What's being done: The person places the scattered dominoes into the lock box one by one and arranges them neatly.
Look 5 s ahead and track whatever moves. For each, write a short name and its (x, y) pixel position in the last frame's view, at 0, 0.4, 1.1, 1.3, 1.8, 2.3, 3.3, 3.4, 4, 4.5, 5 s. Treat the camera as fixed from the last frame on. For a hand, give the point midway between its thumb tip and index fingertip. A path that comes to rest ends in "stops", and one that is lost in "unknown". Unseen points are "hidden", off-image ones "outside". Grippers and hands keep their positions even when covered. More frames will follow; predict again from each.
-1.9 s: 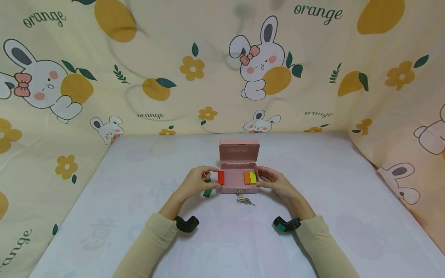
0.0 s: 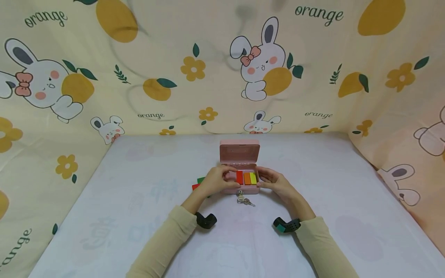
left hand: (243, 179) (245, 178) (246, 178) (246, 178) (245, 179) (245, 179) (245, 178) (245, 177) (240, 177) (235, 178) (230, 179)

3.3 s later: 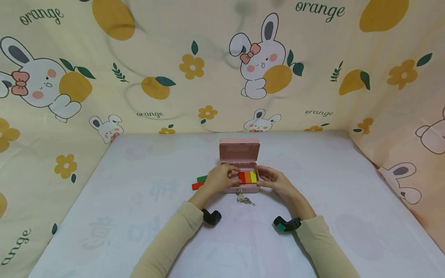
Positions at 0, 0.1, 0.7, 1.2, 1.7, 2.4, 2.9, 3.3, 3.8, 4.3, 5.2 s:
left hand: (245, 177) (245, 177) (240, 176) (235, 177) (230, 178) (223, 180) (220, 183) (218, 186) (215, 186) (214, 188) (214, 192)

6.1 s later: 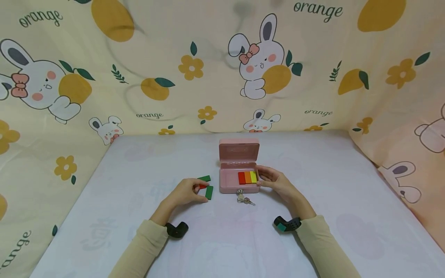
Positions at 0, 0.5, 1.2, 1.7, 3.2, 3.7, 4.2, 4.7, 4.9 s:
green domino: (209, 192) (209, 192) (210, 189) (211, 188) (218, 180) (221, 178) (224, 177) (228, 176) (229, 176)
left hand: (213, 193) (213, 193) (214, 190) (215, 188) (222, 182) (226, 179) (229, 178) (232, 177) (233, 177)

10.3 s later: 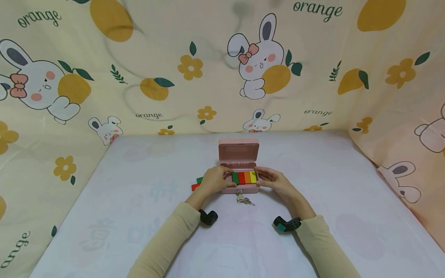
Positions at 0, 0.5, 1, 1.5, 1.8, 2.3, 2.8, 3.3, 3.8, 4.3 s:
left hand: (240, 179) (240, 179) (240, 178) (240, 178) (240, 178) (240, 179) (238, 175) (234, 175) (230, 178) (224, 179)

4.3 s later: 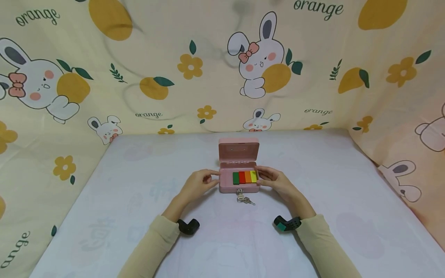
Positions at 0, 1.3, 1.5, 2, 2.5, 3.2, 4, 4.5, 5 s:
red domino: (196, 186) (196, 186) (196, 186) (196, 186) (198, 186) (202, 186) (204, 187) stops
left hand: (224, 178) (211, 182) (208, 183) (203, 185) (200, 185) (204, 185) (207, 186) stops

